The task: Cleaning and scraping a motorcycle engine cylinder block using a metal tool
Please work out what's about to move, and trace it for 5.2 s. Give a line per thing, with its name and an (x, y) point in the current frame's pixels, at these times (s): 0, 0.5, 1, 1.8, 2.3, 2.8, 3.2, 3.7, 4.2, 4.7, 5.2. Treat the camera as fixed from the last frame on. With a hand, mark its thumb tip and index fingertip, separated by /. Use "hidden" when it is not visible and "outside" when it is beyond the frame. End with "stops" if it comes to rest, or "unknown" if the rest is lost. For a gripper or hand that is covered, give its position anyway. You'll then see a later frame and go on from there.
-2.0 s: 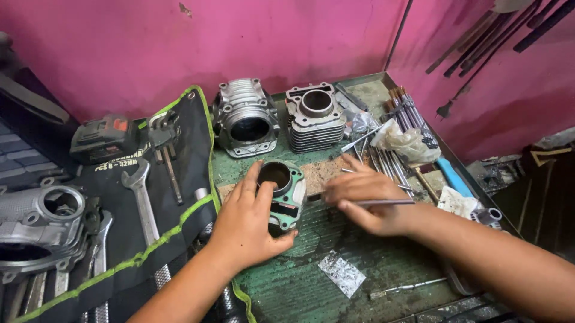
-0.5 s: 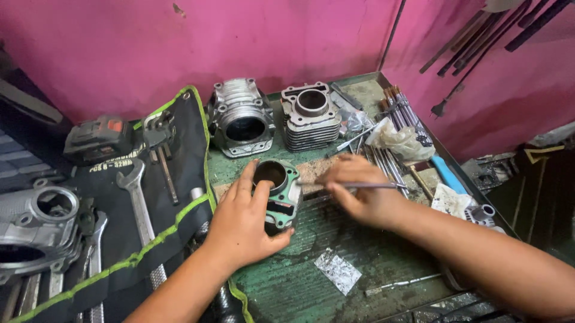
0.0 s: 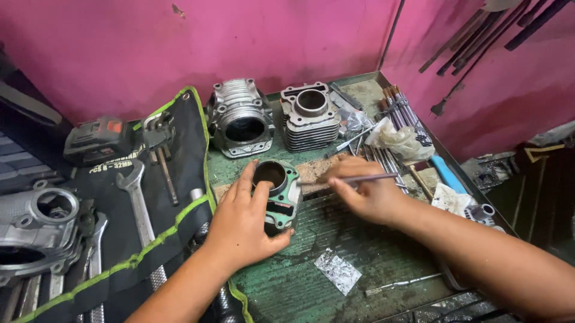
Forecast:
right hand: (328, 181)/(323, 186) (326, 185)/(317, 190) (329, 192)/(319, 188) (329, 188)/(323, 182) (328, 187)/(320, 183) (327, 186)/(319, 183) (325, 190)/(319, 190) (327, 184)/(321, 185) (326, 190)/(320, 192) (326, 182)/(317, 185) (327, 189)/(321, 191)

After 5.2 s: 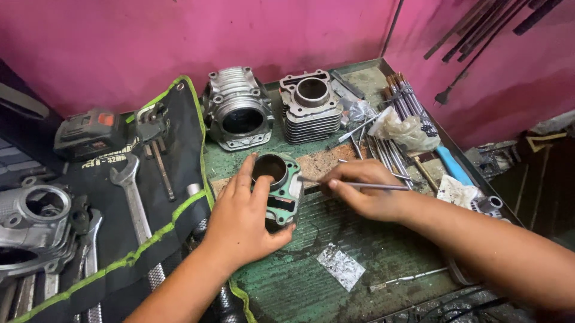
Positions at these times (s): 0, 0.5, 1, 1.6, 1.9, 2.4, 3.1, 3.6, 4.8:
finned cylinder block with green gasket: (277, 189) (276, 189) (276, 190) (277, 190) (278, 190) (279, 187) (283, 187) (284, 179) (293, 166)
thin metallic-handled brush: (355, 184) (356, 186) (359, 189) (361, 224) (366, 222) (371, 205) (372, 214) (359, 166) (366, 171)
left hand: (291, 228)/(270, 183) (290, 227)/(270, 182) (290, 228)/(270, 183) (289, 229)/(270, 183) (283, 243)/(274, 180) (289, 226)/(256, 177) (293, 217)/(262, 166) (294, 207)/(260, 174) (290, 208)/(271, 156)
right hand: (329, 184)/(322, 186) (330, 183)/(323, 186) (333, 187)/(328, 192) (334, 223)/(321, 218) (335, 222)/(323, 219) (350, 206)/(339, 195) (348, 215)/(329, 197) (342, 164)/(327, 161) (346, 159)/(341, 169)

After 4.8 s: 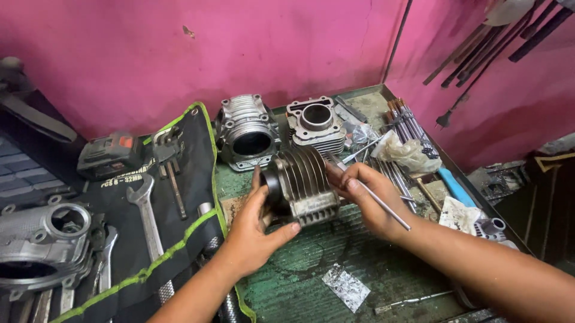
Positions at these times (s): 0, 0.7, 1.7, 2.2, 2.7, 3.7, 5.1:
thin metallic-handled brush: (368, 192) (380, 199) (387, 220) (378, 234) (381, 241) (386, 244) (378, 181)
left hand: (296, 226)/(278, 176) (296, 221)/(282, 181) (299, 224)/(277, 178) (297, 227)/(275, 184) (299, 231)/(272, 183) (304, 243)/(276, 173) (288, 230)/(268, 178)
right hand: (348, 181)/(344, 190) (357, 182)/(338, 167) (351, 211)/(342, 203) (338, 224)/(334, 216) (338, 227)/(337, 221) (347, 226)/(341, 219) (344, 186)/(332, 182)

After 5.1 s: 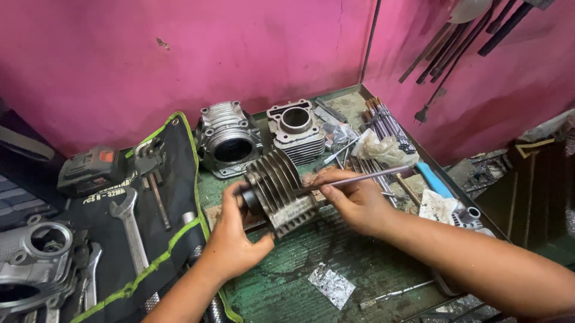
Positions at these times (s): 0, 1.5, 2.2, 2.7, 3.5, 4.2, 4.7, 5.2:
thin metallic-handled brush: (354, 179) (357, 245) (344, 257) (347, 263) (349, 234) (350, 238) (349, 234) (353, 233)
left hand: (272, 234)/(249, 184) (282, 231)/(253, 171) (282, 231)/(253, 173) (278, 225)/(245, 171) stops
right hand: (322, 186)/(311, 184) (313, 235)/(309, 226) (314, 235)/(304, 224) (311, 240)/(304, 232) (310, 217)/(307, 213) (315, 217)/(311, 212) (318, 222)/(317, 216) (316, 216)/(312, 208)

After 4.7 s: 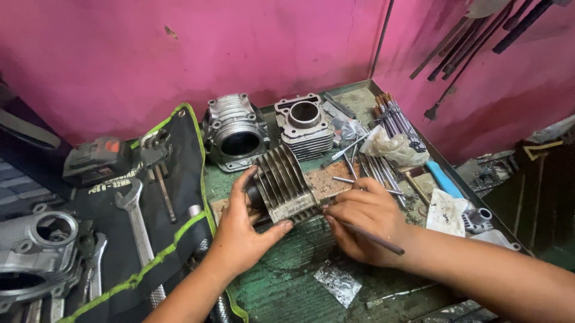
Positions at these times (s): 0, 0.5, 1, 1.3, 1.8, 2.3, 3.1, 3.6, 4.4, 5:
finned cylinder block with green gasket: (282, 187) (282, 186) (281, 187) (282, 187) (281, 186) (282, 186) (283, 187) (282, 187) (275, 191) (266, 191)
thin metallic-handled brush: (361, 232) (366, 232) (360, 228) (360, 220) (356, 230) (373, 218) (366, 227) (356, 252) (359, 211) (351, 236)
left hand: (290, 225)/(257, 168) (290, 225)/(256, 169) (289, 225)/(255, 168) (289, 226)/(257, 168) (289, 224)/(255, 166) (291, 226)/(257, 169) (290, 227)/(258, 170) (290, 225)/(256, 169) (295, 227)/(243, 170) (287, 220)/(237, 180)
right hand: (329, 219)/(327, 213) (328, 213)/(323, 205) (325, 210)/(324, 204) (324, 205)/(325, 201) (326, 218)/(324, 209) (331, 203)/(327, 204) (327, 209)/(322, 203) (311, 232)/(307, 224) (326, 206)/(322, 191) (315, 222)/(305, 213)

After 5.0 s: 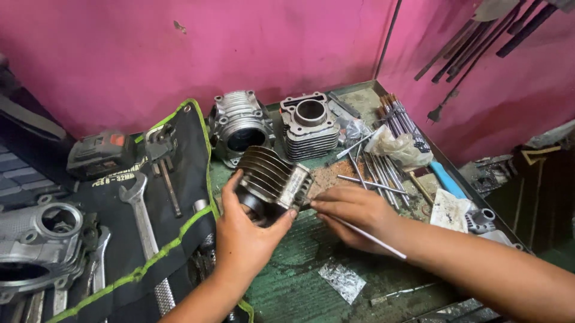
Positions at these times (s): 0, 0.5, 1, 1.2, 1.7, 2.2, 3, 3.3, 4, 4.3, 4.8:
finned cylinder block with green gasket: (271, 185) (273, 185) (273, 184) (275, 183) (273, 183) (276, 180) (262, 185) (263, 183) (284, 199) (284, 199) (288, 202)
thin metallic-handled brush: (357, 231) (363, 218) (360, 217) (359, 223) (359, 224) (363, 213) (351, 208) (355, 199) (359, 212) (365, 233) (365, 229)
left hand: (292, 214)/(242, 173) (293, 215)/(245, 173) (293, 217)/(246, 173) (293, 218)/(247, 173) (292, 217)/(247, 173) (292, 216)/(246, 169) (282, 214)/(262, 189) (284, 216)/(229, 155) (277, 230)/(268, 180) (276, 227)/(269, 177) (281, 232)/(279, 181)
right hand: (320, 217)/(311, 208) (344, 210)/(323, 196) (340, 209)/(335, 209) (340, 217)/(331, 213) (339, 220)/(331, 213) (343, 207)/(336, 199) (332, 205)/(332, 205) (338, 200)/(332, 191) (333, 209)/(326, 201) (329, 228)/(324, 221) (335, 224)/(331, 217)

